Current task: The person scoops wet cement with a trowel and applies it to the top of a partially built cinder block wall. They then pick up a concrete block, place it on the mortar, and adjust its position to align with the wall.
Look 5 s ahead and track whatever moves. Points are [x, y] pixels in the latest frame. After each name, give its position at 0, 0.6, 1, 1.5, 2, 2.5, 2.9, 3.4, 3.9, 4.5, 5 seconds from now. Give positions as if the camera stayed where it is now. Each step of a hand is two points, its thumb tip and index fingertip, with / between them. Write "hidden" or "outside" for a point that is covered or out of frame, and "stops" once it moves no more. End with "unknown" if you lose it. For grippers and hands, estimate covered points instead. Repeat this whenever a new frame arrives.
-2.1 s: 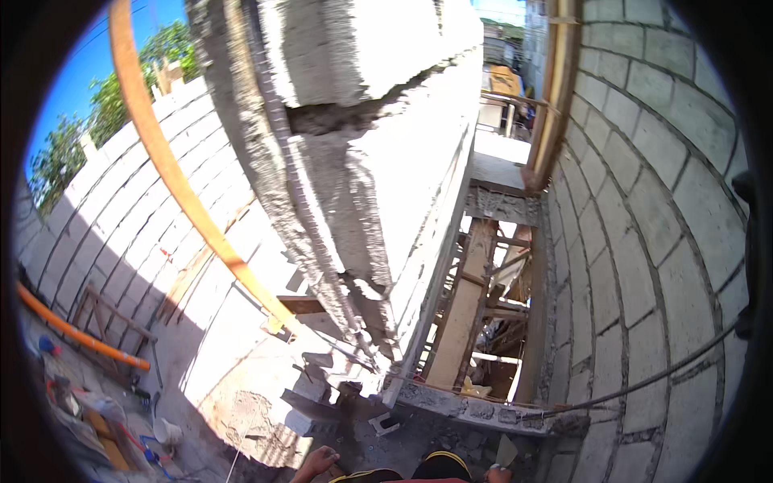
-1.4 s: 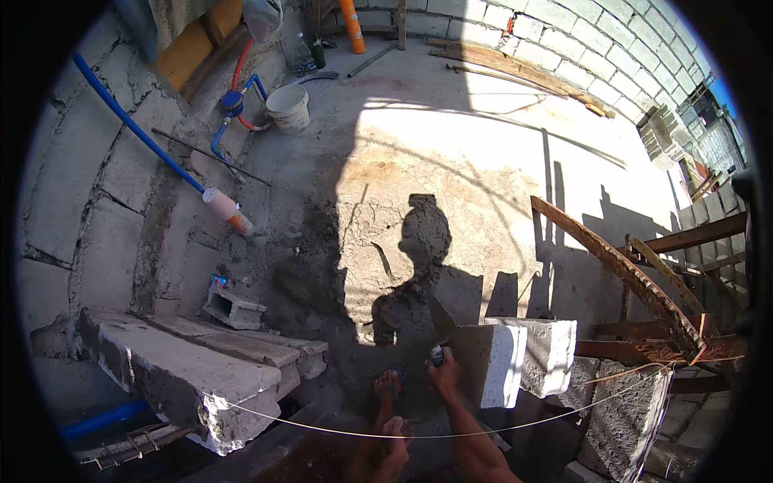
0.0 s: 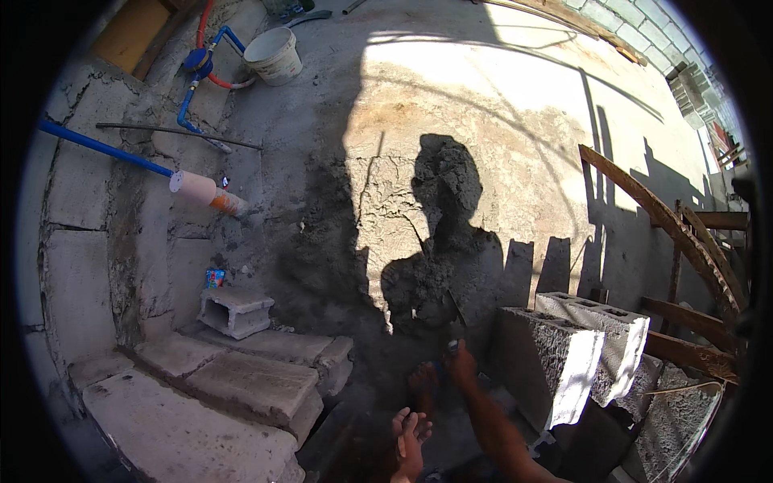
metal masonry trowel: [455, 319] [454, 312] [497, 439] outside outside outside hidden hidden hidden [488, 406] [440, 317]
left hand: [414, 415]/[408, 410] [415, 410]/[408, 406] [422, 430]/[424, 422] outside outside outside outside outside unknown
right hand: [447, 361]/[458, 347] [442, 345]/[445, 342] outside/[483, 465] outside outside outside outside outside outside [490, 434]/[493, 433] [442, 335]/[452, 343]

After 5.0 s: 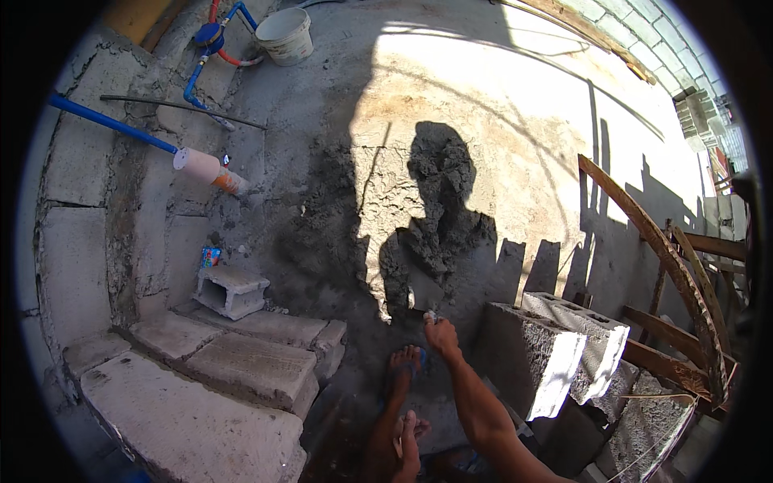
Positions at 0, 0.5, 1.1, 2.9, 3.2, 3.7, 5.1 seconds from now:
metal masonry trowel: [429, 302] [416, 298] [477, 474] outside outside outside outside
left hand: [412, 415]/[422, 422] [400, 408]/[407, 414] [404, 416]/[408, 415] outside/[597, 475] outside/[598, 477] outside outside
right hand: [430, 319]/[438, 328] [414, 311]/[416, 317] outside/[480, 480] outside outside outside outside

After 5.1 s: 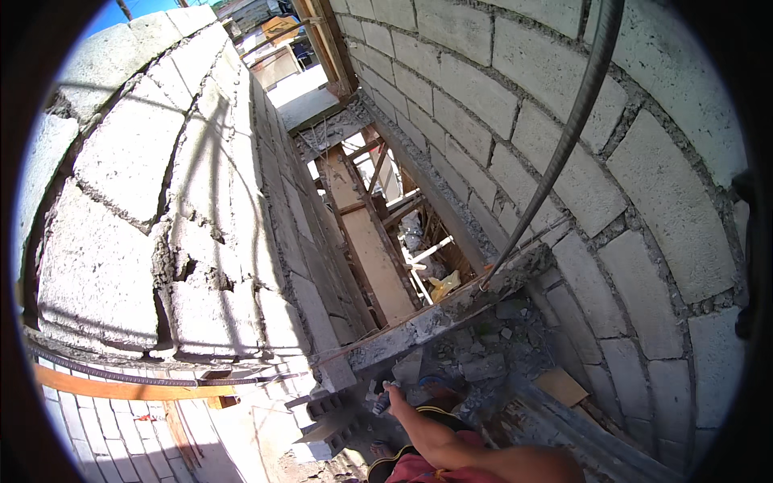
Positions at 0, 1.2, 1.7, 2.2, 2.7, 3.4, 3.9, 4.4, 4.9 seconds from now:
metal masonry trowel: [401, 376] [318, 463] [350, 447] [360, 464] [350, 468] [373, 457] [442, 328] [455, 324] [470, 313]
left hand: outside/[360, 480] [391, 463]/[394, 460] [380, 476]/[383, 471] [389, 465]/[394, 458] [388, 474]/[393, 469] outside outside outside outside
right hand: [383, 381]/[382, 389] [326, 461]/[323, 456] [361, 448]/[351, 443] [362, 465]/[370, 460] [356, 470]/[360, 467] [399, 468]/[391, 453] [468, 340]/[469, 322] [478, 347]/[474, 328] [484, 329]/[480, 311]

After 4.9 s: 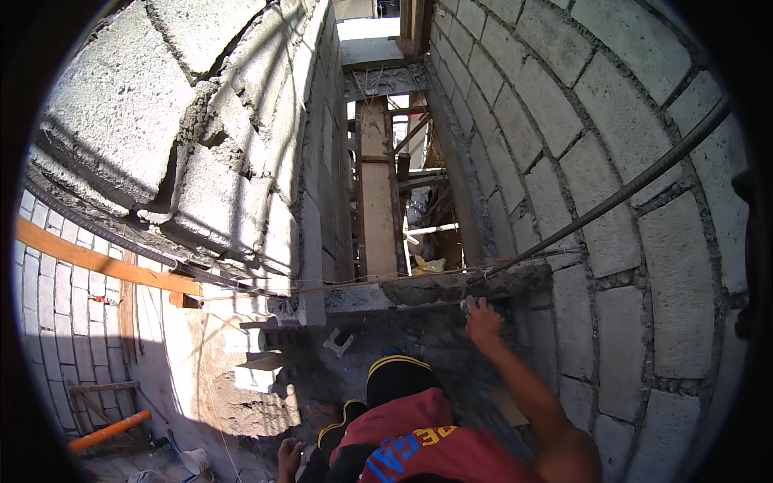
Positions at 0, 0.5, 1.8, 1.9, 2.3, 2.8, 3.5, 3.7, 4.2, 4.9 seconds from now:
metal masonry trowel: [461, 297] [383, 345] [313, 392] [313, 400] [282, 412] [287, 424] [376, 291] [412, 293] [383, 287] [416, 326]
left hand: [302, 443]/[298, 441] [316, 428]/[314, 428] [305, 439]/[310, 438] [310, 437]/[316, 437] [314, 434]/[319, 435] [320, 435]/[327, 430] [343, 441]/[342, 440] [342, 449]/[340, 449] [331, 440]/[328, 439] [329, 416]/[323, 415]
right hand: [468, 318]/[471, 300] [410, 368]/[402, 347] [319, 403]/[322, 393] [319, 408]/[323, 400] [288, 417]/[290, 411] [299, 429]/[294, 416] [406, 306]/[401, 287] [437, 308]/[428, 287] [408, 295]/[406, 285] [424, 341]/[433, 326]

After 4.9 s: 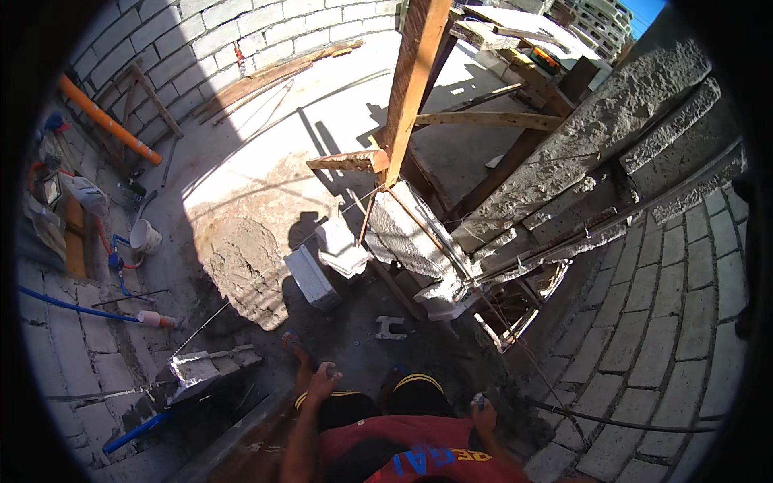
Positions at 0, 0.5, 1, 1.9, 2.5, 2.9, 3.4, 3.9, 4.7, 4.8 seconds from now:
metal masonry trowel: [477, 389] [305, 320] [302, 307] [307, 324] [310, 306] [304, 312] [269, 306] [390, 385] [482, 333] [489, 352]
left hand: [339, 374]/[331, 366] [305, 350]/[303, 351] [272, 344]/[275, 346] [287, 352]/[291, 353] [285, 350]/[290, 350] [284, 351]/[289, 352] [283, 352]/[287, 352] [308, 368]/[311, 368] [305, 426]/[302, 424] [297, 430]/[294, 427]
right hand: [473, 404]/[484, 400] [313, 331]/[321, 332] [303, 318]/[312, 316] [306, 334]/[314, 332] [307, 317]/[315, 312] [308, 329]/[312, 321] [276, 318]/[278, 315] [401, 411]/[406, 395] [482, 358]/[490, 350] [481, 373]/[488, 364]

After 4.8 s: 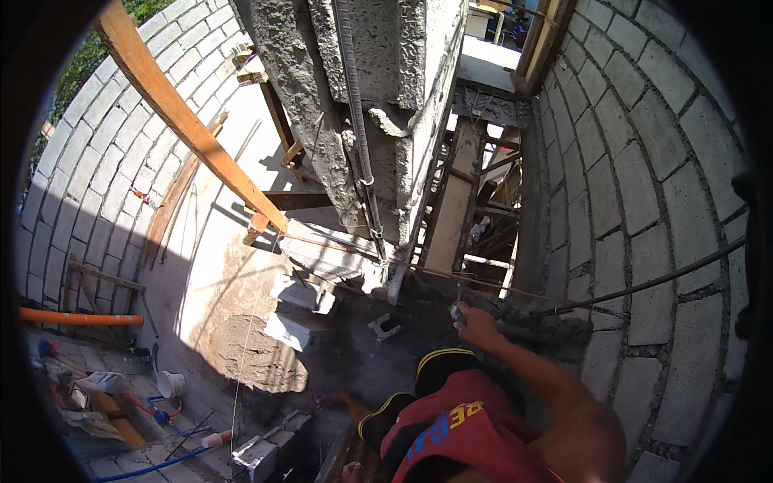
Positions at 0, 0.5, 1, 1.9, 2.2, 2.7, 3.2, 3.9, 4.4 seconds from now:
metal masonry trowel: [453, 302] [450, 333] [452, 332] [475, 311] [485, 309] [397, 318] [457, 332] [466, 340] [463, 298]
left hand: [355, 454]/[352, 454] [340, 455]/[336, 451] [325, 471]/[323, 468] [338, 454]/[335, 449] [336, 448]/[333, 444] [301, 464]/[299, 462] [307, 434]/[304, 432] [310, 439]/[306, 437] [312, 433]/[310, 430]
right hand: [457, 324]/[461, 312] [454, 358]/[455, 341] [445, 348]/[451, 336] [444, 307]/[447, 303] [479, 329]/[484, 320] [388, 334]/[393, 325] [450, 351]/[449, 344] [463, 350]/[462, 347] [472, 338]/[478, 319]

